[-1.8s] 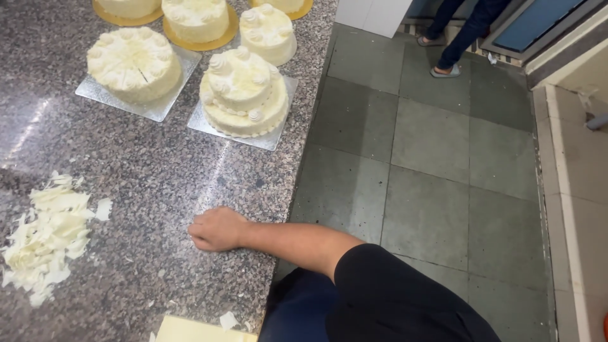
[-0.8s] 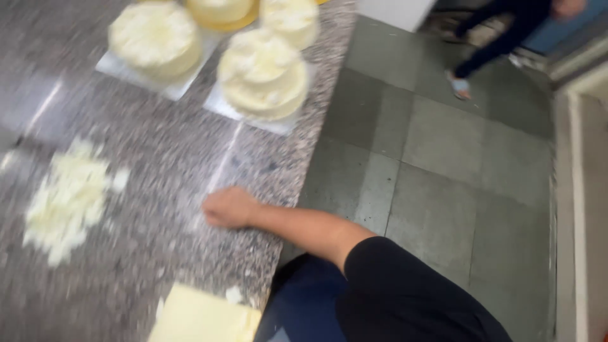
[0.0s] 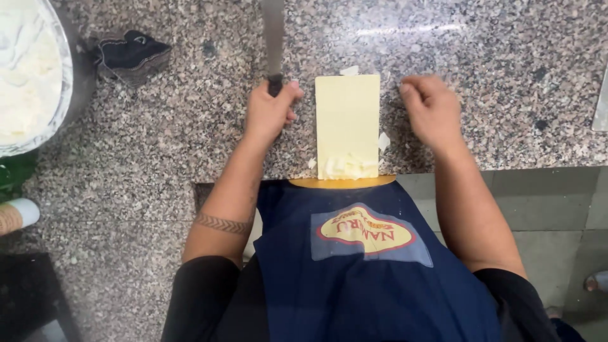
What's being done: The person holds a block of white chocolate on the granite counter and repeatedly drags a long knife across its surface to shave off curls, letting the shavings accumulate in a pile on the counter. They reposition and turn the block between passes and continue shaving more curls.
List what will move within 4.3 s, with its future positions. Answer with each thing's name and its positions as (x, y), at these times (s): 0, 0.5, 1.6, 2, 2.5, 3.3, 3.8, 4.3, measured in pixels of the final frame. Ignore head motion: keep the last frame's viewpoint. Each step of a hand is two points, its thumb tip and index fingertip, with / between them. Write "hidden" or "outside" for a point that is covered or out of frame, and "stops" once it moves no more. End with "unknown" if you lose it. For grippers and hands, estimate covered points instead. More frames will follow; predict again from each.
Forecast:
white chocolate block: (348, 126) (344, 124) (420, 40) outside outside outside outside outside
long palette knife with black handle: (274, 43) (299, 42) (256, 39) (241, 34) (240, 33) (235, 33) (234, 39) (230, 36)
left hand: (295, 83)/(293, 92) (312, 92)/(312, 87) (282, 100)/(282, 114) (276, 100)/(274, 116) (274, 100)/(272, 112) (270, 99)/(267, 112) stops
right hand: (406, 87)/(407, 81) (373, 105)/(373, 84) (466, 20)/(456, 8) outside outside outside outside outside

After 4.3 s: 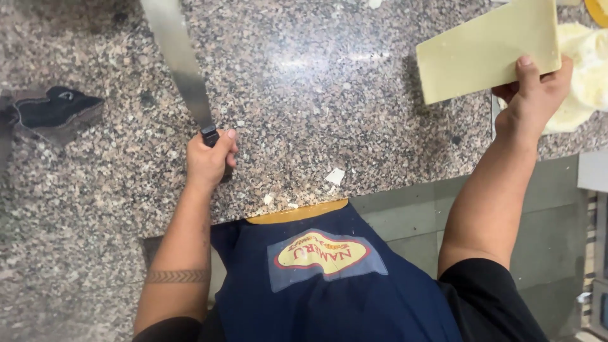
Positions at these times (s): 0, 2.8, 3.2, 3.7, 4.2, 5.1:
white chocolate block: (489, 49) hidden (431, 149) (420, 149) (412, 168) (414, 175)
long palette knife with black handle: (187, 76) (264, 136) (231, 161) (264, 79) (272, 139) (283, 135)
left hand: (232, 133)/(232, 146) (240, 155)/(246, 143) (207, 165)/(221, 156) (243, 92)/(255, 84) (257, 147)/(261, 142) (265, 143)/(269, 138)

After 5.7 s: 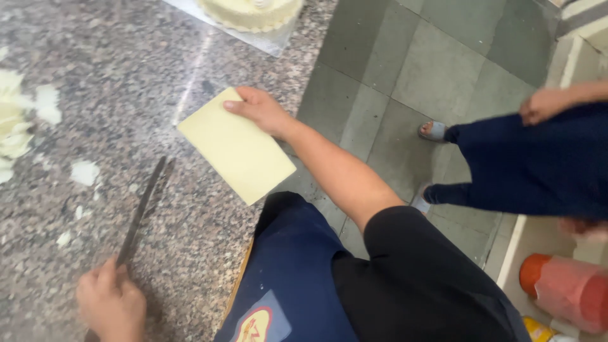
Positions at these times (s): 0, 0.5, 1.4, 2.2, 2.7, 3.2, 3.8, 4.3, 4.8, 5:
white chocolate block: (237, 145) (244, 139) (253, 138) (251, 135) (247, 135) (246, 135) (242, 131) (241, 136) stops
long palette knife with black handle: (126, 249) (46, 231) outside outside outside outside (24, 203) (6, 193) (69, 139) (81, 127)
pile of white chocolate shavings: (11, 122) outside outside outside stops
left hand: (121, 270)/(116, 263) (39, 253)/(36, 234) outside outside outside outside (51, 206)/(47, 206) (27, 202)/(15, 202) (90, 164)/(86, 158) (93, 147)/(90, 137)
right hand: (229, 103)/(225, 104) (234, 101)/(226, 97) (242, 98)/(237, 95) (241, 95)/(235, 92) (238, 96)/(232, 93) (236, 94)/(229, 91) (231, 92)/(225, 89) (231, 94)/(226, 91) stops

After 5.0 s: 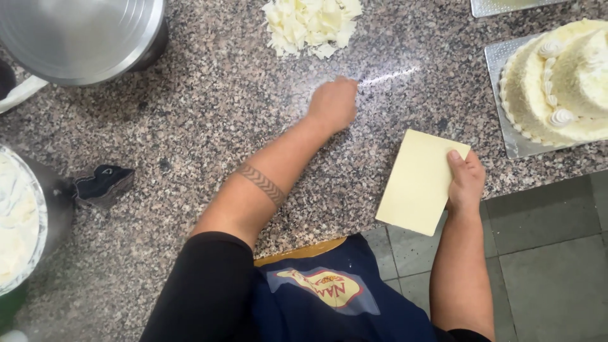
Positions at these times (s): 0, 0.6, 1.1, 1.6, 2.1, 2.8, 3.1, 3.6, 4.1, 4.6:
white chocolate block: (422, 182) (420, 186) (420, 187) (418, 186) (418, 175) (283, 204) (267, 225) (271, 226) (269, 223) (262, 226)
long palette knife with black handle: (353, 84) (370, 43) (367, 26) (369, 70) (275, 132) (209, 187) (208, 188) (219, 196) (226, 189) (224, 188)
pile of white chocolate shavings: (312, 23) (315, 17) (314, 18) (315, 40) stops
left hand: (344, 99)/(348, 92) (370, 61)/(371, 58) (383, 50)/(376, 46) (364, 87)/(365, 80) (266, 162)/(264, 156) (211, 208)/(214, 202) (210, 208)/(213, 201) (217, 212)/(223, 203) (227, 217)/(231, 207) (227, 216)/(231, 206)
right hand: (453, 153)/(447, 147) (452, 155)/(448, 150) (453, 156)/(448, 152) (450, 157)/(444, 151) (444, 148)/(439, 141) (289, 174)/(293, 156) (266, 191)/(270, 178) (283, 185)/(279, 170) (286, 173)/(282, 164) (267, 172)/(267, 169)

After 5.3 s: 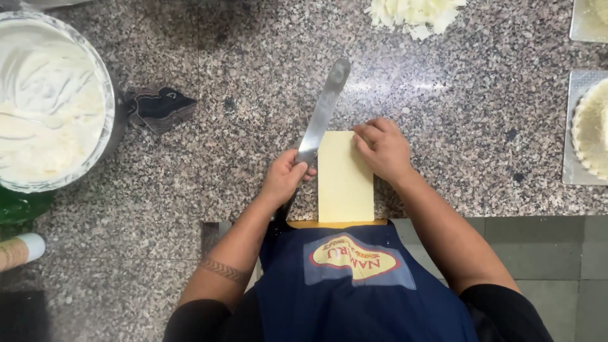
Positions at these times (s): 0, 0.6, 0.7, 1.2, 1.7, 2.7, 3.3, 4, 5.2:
white chocolate block: (346, 177) (354, 151) stops
long palette knife with black handle: (312, 141) (307, 125) (303, 132) (303, 103) (306, 155) (301, 115) (303, 124) (308, 121) outside
pile of white chocolate shavings: (415, 12) hidden hidden hidden hidden hidden hidden hidden outside
left hand: (305, 164)/(311, 156) (298, 135)/(298, 126) (296, 135)/(296, 129) (301, 106)/(288, 103) (310, 155)/(286, 158) (312, 122)/(287, 119) (316, 130)/(289, 129) (328, 126)/(300, 123) outside
right hand: (358, 138)/(358, 130) (406, 140)/(420, 113) (400, 132)/(415, 99) (388, 119)/(396, 118) (372, 156)/(388, 160) (365, 135)/(385, 146) (369, 142)/(388, 151) (386, 136)/(408, 146) (419, 110)/(421, 103)

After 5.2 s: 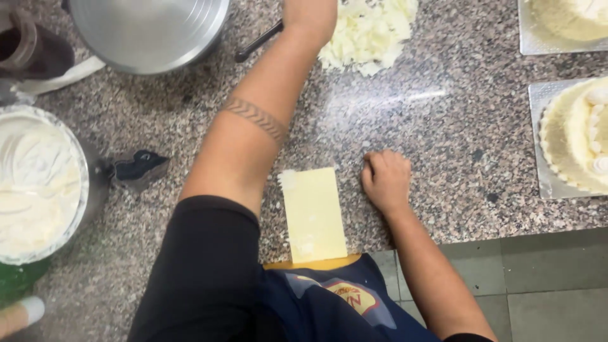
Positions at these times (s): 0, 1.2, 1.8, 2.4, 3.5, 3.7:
white chocolate block: (313, 215) (313, 215) (313, 215) (313, 215) (319, 214) (308, 226)
long palette knife with black handle: (285, 24) (310, 24) (294, 65) (252, 191) (263, 191) (236, 196)
pile of white chocolate shavings: (371, 33) (372, 36) (357, 60) stops
left hand: (324, 1)/(322, 2) (343, 13)/(344, 11) (283, 78)/(281, 80) (247, 207)/(255, 215) (257, 215)/(275, 208) (233, 220)/(248, 217)
right hand: (367, 165)/(368, 159) (364, 166)/(364, 159) (364, 168)/(363, 163) (342, 190)/(342, 172) (344, 194)/(340, 182) (323, 223)/(323, 193)

